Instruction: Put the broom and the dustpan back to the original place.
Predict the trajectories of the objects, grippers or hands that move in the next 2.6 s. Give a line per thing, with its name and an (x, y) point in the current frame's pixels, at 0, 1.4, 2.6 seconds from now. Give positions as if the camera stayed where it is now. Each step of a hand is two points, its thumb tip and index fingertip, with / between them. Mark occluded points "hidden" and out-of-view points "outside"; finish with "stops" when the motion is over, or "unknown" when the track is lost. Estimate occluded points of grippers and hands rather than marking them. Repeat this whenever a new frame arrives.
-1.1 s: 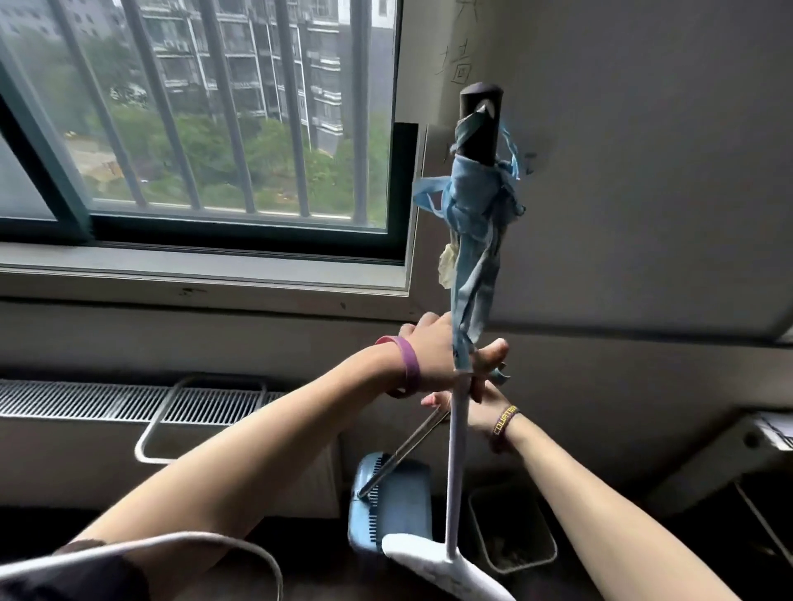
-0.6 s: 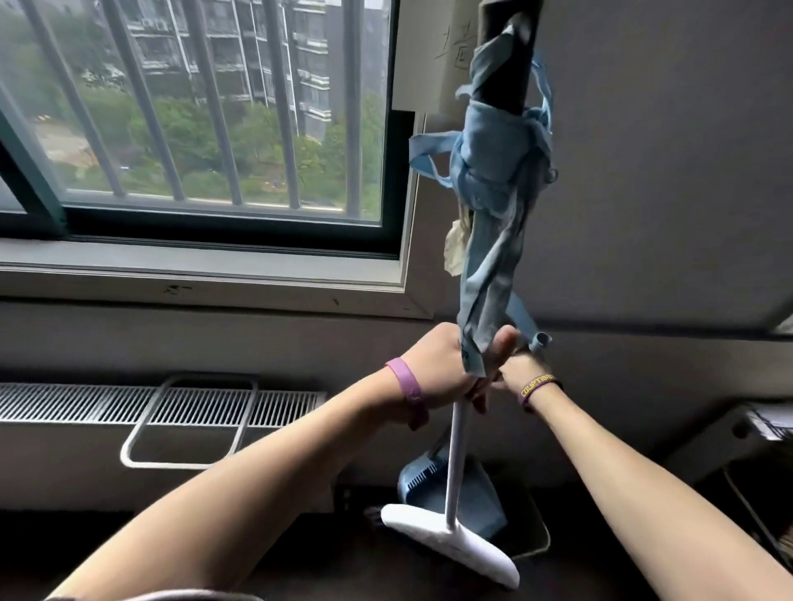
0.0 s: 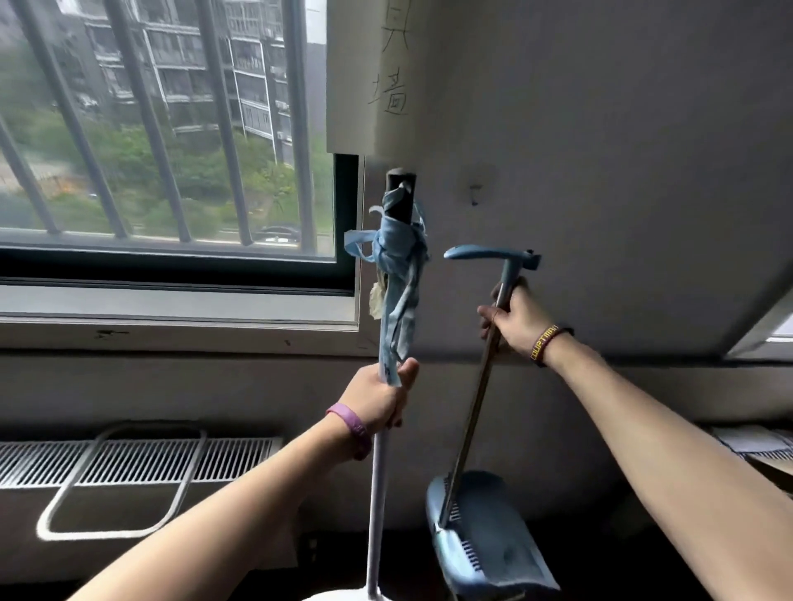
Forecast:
white broom with blue cloth ties: (385, 403) (388, 341) (372, 346)
blue long-handled dustpan: (471, 434) (454, 349) (448, 352)
left hand: (415, 359)/(398, 389) (409, 308)/(401, 331) (392, 319)/(384, 337)
right hand: (483, 308)/(496, 299) (484, 247)/(501, 251) (389, 218)/(390, 216)

